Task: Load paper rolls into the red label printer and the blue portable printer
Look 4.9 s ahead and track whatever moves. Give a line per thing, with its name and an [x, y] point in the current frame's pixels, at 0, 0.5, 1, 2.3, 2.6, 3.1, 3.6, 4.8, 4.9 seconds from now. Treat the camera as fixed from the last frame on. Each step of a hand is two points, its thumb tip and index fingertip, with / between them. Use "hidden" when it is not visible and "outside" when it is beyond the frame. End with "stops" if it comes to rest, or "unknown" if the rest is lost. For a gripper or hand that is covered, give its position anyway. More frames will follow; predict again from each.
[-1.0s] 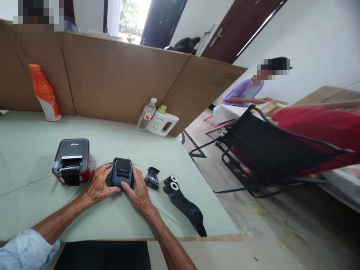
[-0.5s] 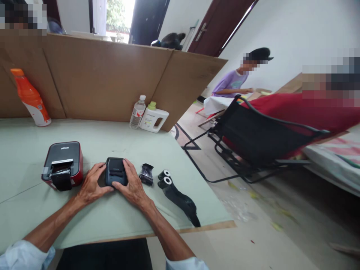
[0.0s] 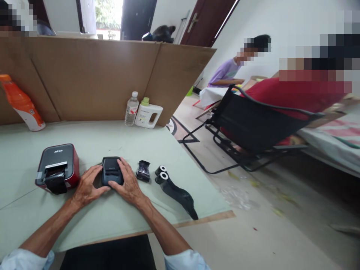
left hand: [107, 184]/[104, 167] [101, 168]/[104, 159] [102, 167]/[103, 156] [102, 169]/[105, 158] [102, 169]/[105, 158] [106, 169]/[110, 157] [106, 166]/[109, 156] stops

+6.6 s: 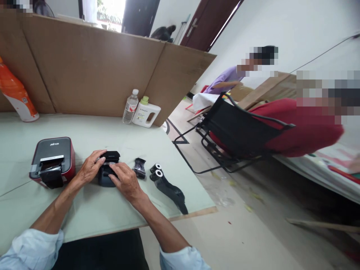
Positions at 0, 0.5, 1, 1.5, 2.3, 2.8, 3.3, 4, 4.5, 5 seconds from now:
small black paper roll with white end: [108, 165] [109, 166] [109, 164] [123, 174] [155, 167] [153, 165] [152, 165] [153, 162] [153, 151] [148, 151]
right hand: [110, 173]/[106, 168] [114, 168]/[109, 168] [114, 164]/[109, 165] [130, 174]/[125, 173] [157, 170]/[155, 169] [158, 170]/[155, 170] [156, 172]/[152, 170] [158, 169]/[153, 167] [151, 152]/[152, 150] [149, 152]/[148, 152]

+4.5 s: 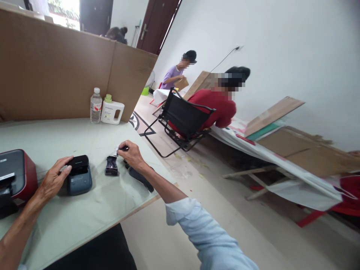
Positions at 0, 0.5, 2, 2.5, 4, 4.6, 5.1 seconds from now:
glossy black paper roll: [112, 167] [112, 167] [114, 177] [111, 179] [78, 183] [79, 185] [80, 186]
right hand: [119, 151]/[120, 149] [118, 152]/[118, 151] [115, 180]/[117, 179] [110, 179]/[107, 180] [87, 180]/[80, 179] [90, 189]/[78, 178] [87, 194]/[83, 180]

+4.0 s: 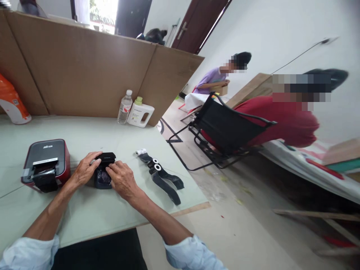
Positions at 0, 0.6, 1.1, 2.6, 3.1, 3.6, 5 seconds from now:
blue portable printer: [103, 171] [104, 172] [105, 172] [106, 172] [106, 172] [106, 171] [103, 164]
glossy black paper roll: [103, 175] [104, 177] [106, 178] [108, 174] [108, 174] [108, 174] [103, 164]
left hand: [100, 160]/[104, 153] [99, 162]/[103, 155] [100, 164]/[104, 156] [101, 167]/[104, 158] [101, 167]/[104, 157] [103, 182]/[104, 161] [99, 179]/[100, 153]
right hand: [112, 174]/[106, 171] [114, 183]/[104, 170] [111, 187]/[109, 173] [105, 186]/[111, 164] [104, 188]/[113, 162] [105, 187]/[111, 164] [110, 175]/[115, 153]

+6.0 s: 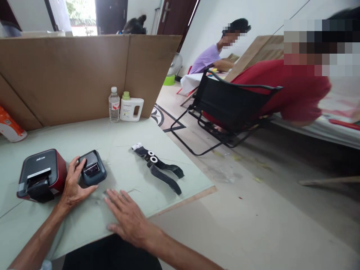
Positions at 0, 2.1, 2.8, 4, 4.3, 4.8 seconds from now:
blue portable printer: [92, 169] [96, 171] [99, 167] [103, 167] stops
glossy black paper roll: [91, 170] [96, 171] [100, 167] [103, 167] stops
left hand: [96, 183]/[87, 159] [97, 182]/[89, 161] [101, 177]/[95, 154] [103, 179]/[99, 157] stops
right hand: [108, 225]/[103, 199] [211, 173]/[218, 181] [192, 164]/[189, 160] [105, 183]/[108, 156] stops

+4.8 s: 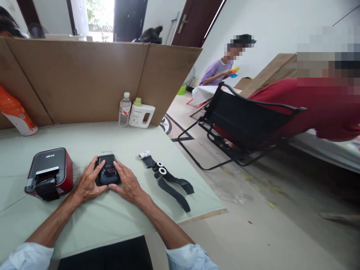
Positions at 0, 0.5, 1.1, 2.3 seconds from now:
blue portable printer: [108, 170] [108, 170] [107, 170] [125, 156]
glossy black paper roll: [110, 171] [109, 171] [108, 171] [127, 157]
left hand: [107, 184]/[105, 161] [106, 184]/[105, 162] [105, 185]/[100, 158] [124, 169]/[118, 146]
right hand: [109, 186]/[113, 161] [109, 185]/[112, 162] [109, 184]/[114, 161] [129, 168]/[134, 152]

